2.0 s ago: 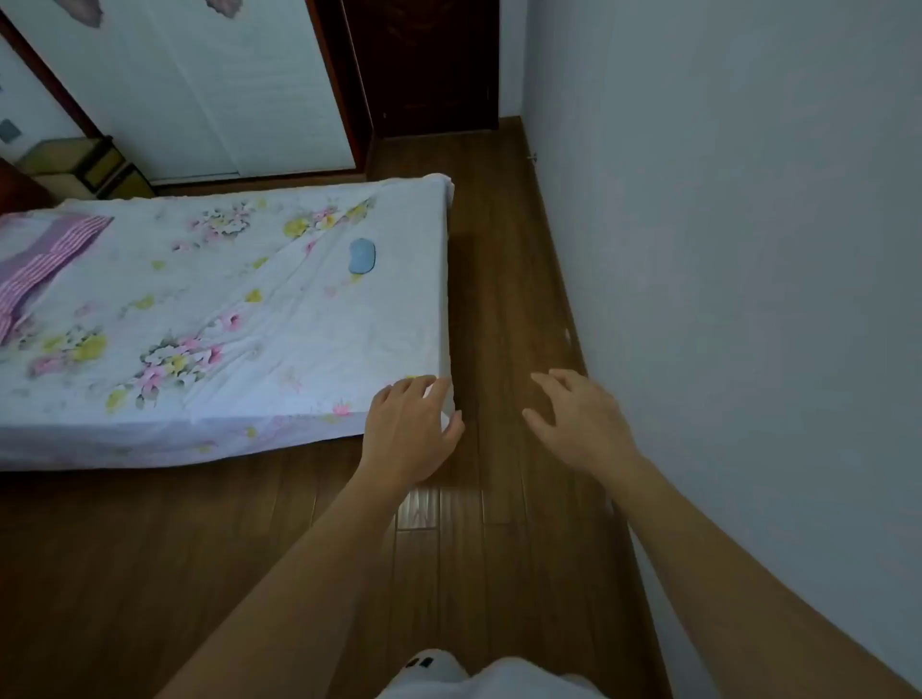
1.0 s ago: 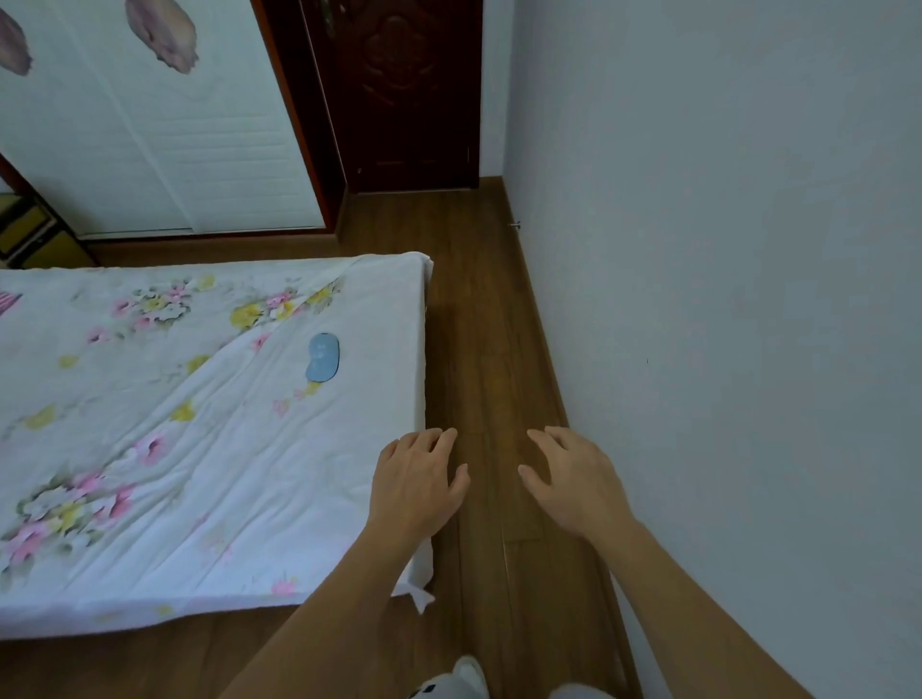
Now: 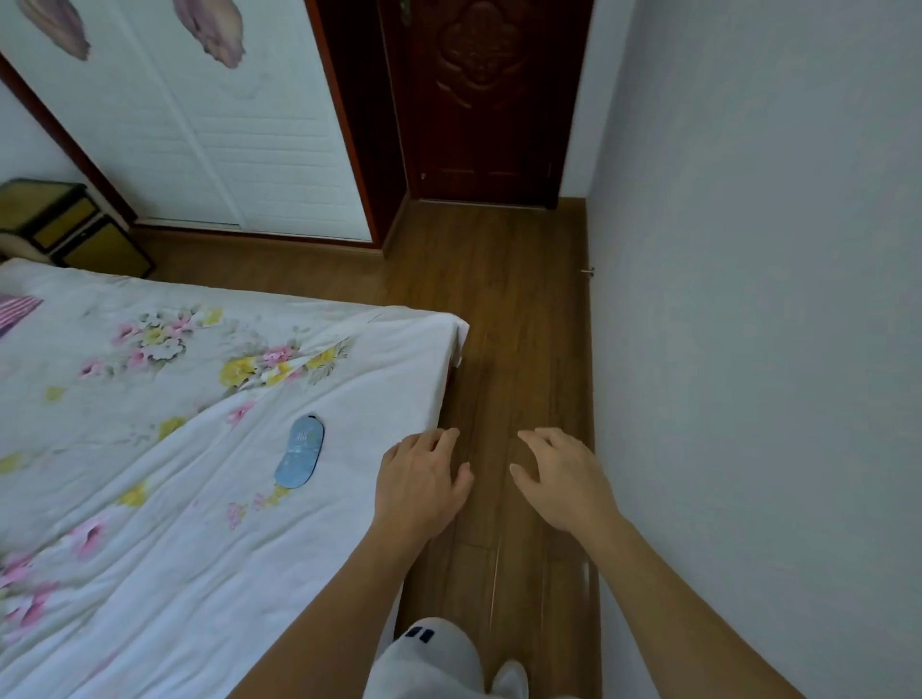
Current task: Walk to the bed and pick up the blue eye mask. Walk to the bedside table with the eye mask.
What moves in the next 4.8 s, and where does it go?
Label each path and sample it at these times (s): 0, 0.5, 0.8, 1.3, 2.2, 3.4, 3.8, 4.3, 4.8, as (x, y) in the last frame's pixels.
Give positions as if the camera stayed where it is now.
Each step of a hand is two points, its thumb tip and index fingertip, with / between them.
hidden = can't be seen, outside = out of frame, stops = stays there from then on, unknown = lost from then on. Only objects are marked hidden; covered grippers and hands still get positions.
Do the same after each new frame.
blue eye mask: (300, 451) (300, 451) (300, 451) (300, 451) (300, 451) (293, 418) (285, 386) (254, 330) (231, 315)
left hand: (469, 462)/(453, 433) (428, 333)/(414, 318) (370, 305)/(354, 297) (294, 340)/(270, 343) (311, 451)/(290, 448) (278, 417)/(275, 404) (276, 375)/(273, 368) (245, 309)/(246, 309) (193, 299)/(219, 287)
right hand: (513, 463)/(523, 432) (455, 337)/(461, 319) (401, 303)/(403, 288) (328, 307)/(313, 301) (321, 393)/(307, 395) (308, 415)/(262, 404) (261, 361)/(240, 366) (233, 296)/(204, 302) (259, 291)/(226, 291)

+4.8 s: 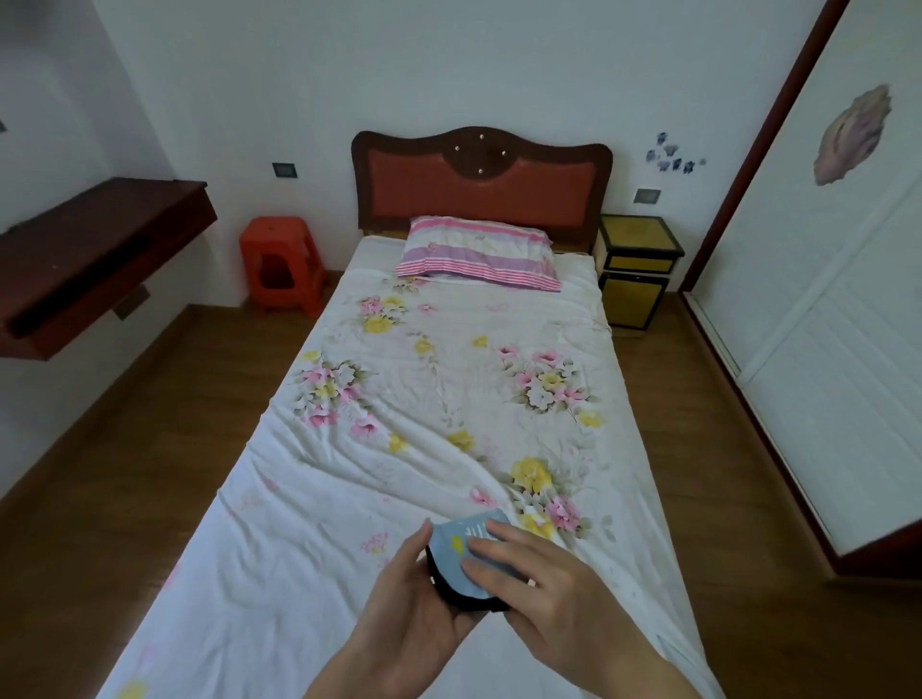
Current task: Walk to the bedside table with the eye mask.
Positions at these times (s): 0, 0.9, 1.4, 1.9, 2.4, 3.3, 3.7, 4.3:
blue eye mask: (470, 559) (451, 520) (496, 557) (570, 603) outside outside outside outside
left hand: (439, 534)/(487, 542) (452, 527)/(456, 524) (496, 558)/(502, 563) (586, 608)/(576, 609) outside outside outside outside
right hand: (504, 602)/(470, 567) (513, 552)/(516, 495) (566, 600)/(549, 585) (630, 642)/(613, 634) outside outside outside outside

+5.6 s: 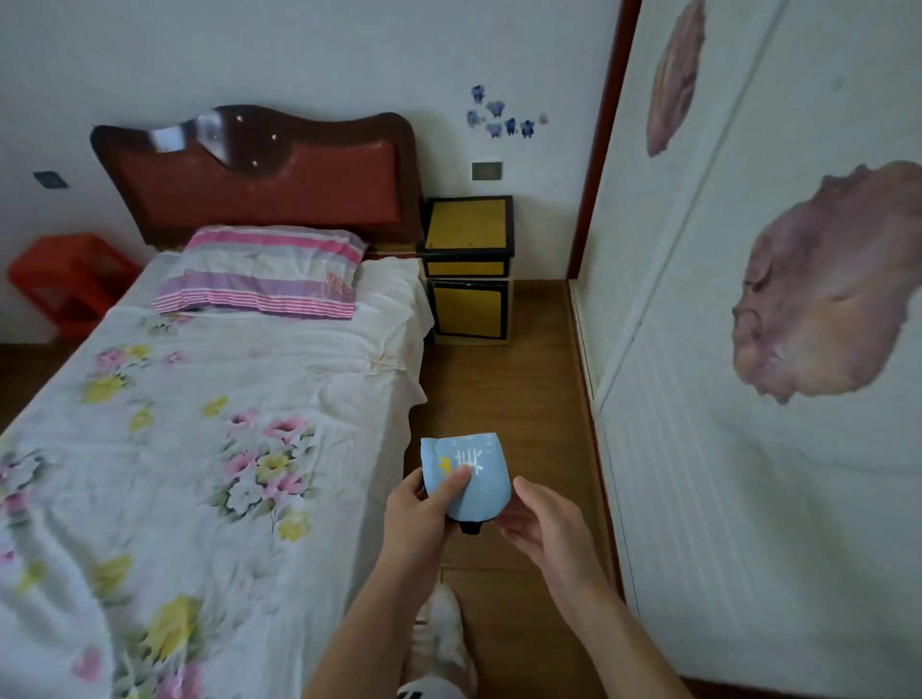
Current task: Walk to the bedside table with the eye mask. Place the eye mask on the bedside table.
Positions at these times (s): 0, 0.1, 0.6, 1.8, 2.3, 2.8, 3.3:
blue eye mask: (465, 477) (463, 442) (435, 270) (476, 152) (459, 186) (463, 227) (461, 221)
left hand: (469, 471)/(464, 469) (464, 435)/(460, 433) (435, 259)/(433, 264) (476, 142)/(473, 151) (457, 179)/(457, 183) (458, 221)/(449, 219) (459, 234)/(460, 224)
right hand: (512, 484)/(494, 488) (507, 446)/(489, 452) (463, 251)/(452, 259) (497, 137)/(493, 144) (472, 167)/(473, 175) (477, 217)/(478, 219) (472, 232)/(475, 224)

